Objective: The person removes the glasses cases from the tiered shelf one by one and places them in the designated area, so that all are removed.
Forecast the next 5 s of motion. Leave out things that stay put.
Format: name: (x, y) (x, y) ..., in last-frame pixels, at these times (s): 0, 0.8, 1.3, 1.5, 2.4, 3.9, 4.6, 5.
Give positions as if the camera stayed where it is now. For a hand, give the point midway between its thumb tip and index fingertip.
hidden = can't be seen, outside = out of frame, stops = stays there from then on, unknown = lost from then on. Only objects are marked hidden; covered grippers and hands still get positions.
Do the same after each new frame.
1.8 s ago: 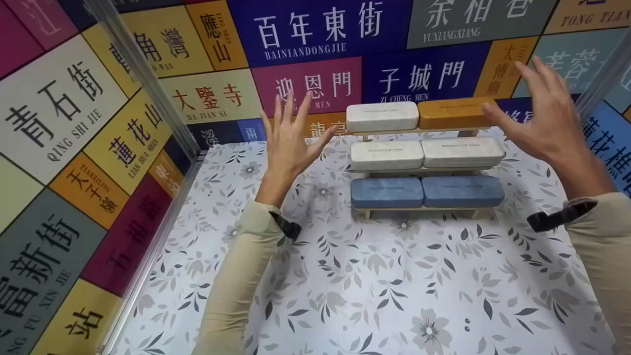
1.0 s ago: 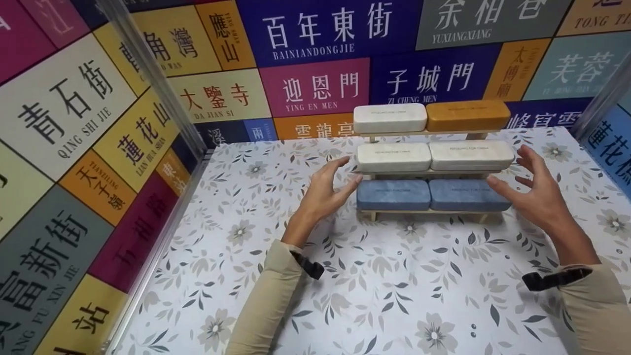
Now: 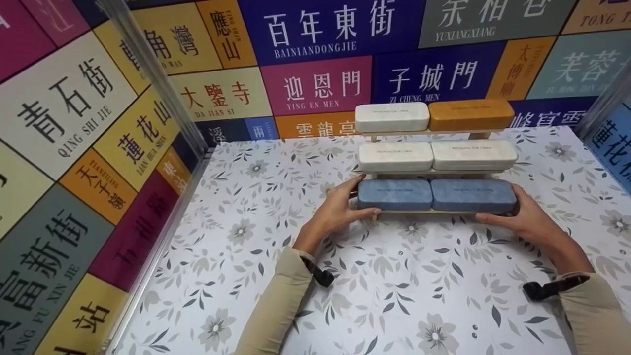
blue glasses case: (395, 193) (391, 193) (388, 186) (386, 184) (361, 162) (325, 163) stops
left hand: (378, 187) (376, 188) (370, 181) (367, 178) (340, 161) (315, 159) stops

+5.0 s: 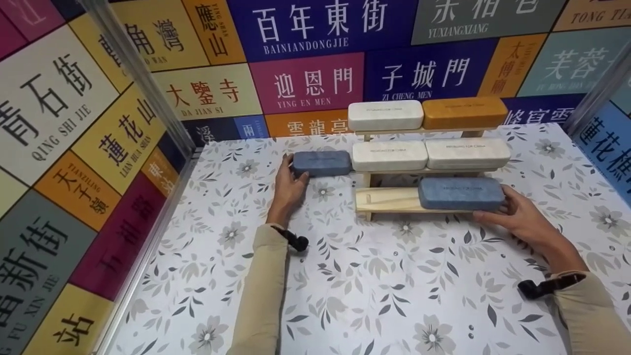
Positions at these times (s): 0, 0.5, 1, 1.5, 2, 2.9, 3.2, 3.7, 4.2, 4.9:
left hand: (306, 158) (305, 157) (305, 138) (332, 128) (382, 150) (423, 184) (431, 185) (437, 186) stops

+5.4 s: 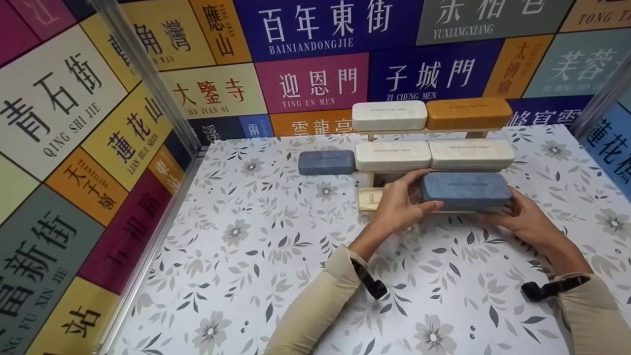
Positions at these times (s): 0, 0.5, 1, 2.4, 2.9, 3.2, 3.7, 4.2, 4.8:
blue glasses case: (465, 188) (454, 163) (419, 138) (307, 129) (287, 137) (281, 145) (270, 155) (267, 162) (267, 163)
left hand: (441, 182) (426, 160) (389, 137) (285, 129) (267, 137) (263, 141) (254, 149) (252, 156) (252, 158)

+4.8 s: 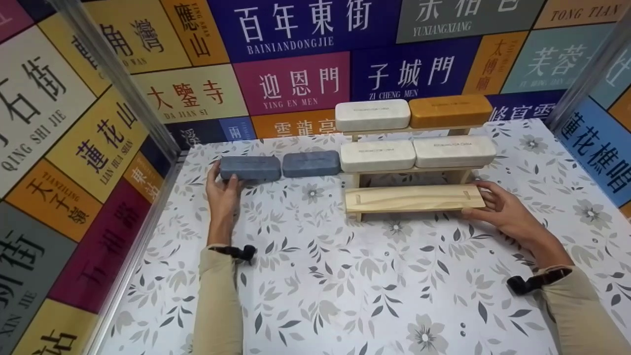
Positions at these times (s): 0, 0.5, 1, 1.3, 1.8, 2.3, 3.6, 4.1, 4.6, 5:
white glasses case: (378, 155) (378, 155) (378, 155) (378, 155) (378, 155) (378, 155) (378, 155) (377, 152) (351, 132) (334, 130)
left hand: (234, 163) (239, 166) (242, 165) (242, 162) (285, 136) (336, 140) (361, 148) (358, 146) (330, 130) (313, 128)

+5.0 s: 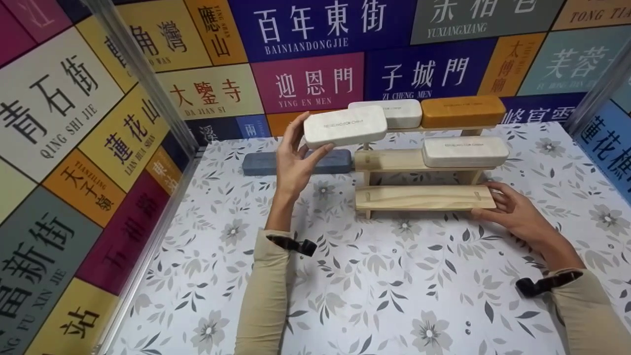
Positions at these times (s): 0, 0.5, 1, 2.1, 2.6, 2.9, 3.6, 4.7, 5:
white glasses case: (345, 126) (328, 130) (315, 149) (325, 179) stops
left hand: (325, 126) (310, 130) (301, 145) (313, 171) (312, 175) (309, 174) (309, 174) (311, 159) (328, 153)

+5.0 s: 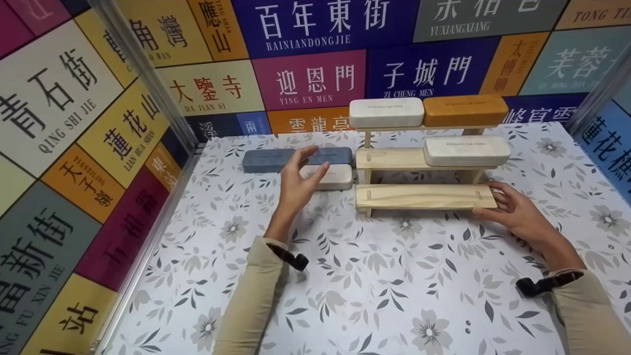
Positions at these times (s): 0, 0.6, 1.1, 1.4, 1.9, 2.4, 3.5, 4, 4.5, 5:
white glasses case: (467, 150) (467, 150) (467, 150) (467, 150) (467, 150) (468, 150) (459, 151) (446, 158) (429, 159) (405, 155)
left hand: (329, 151) (357, 154) (387, 154) (408, 151) (432, 142) (446, 144) (441, 149) (427, 154) (408, 156) (385, 150)

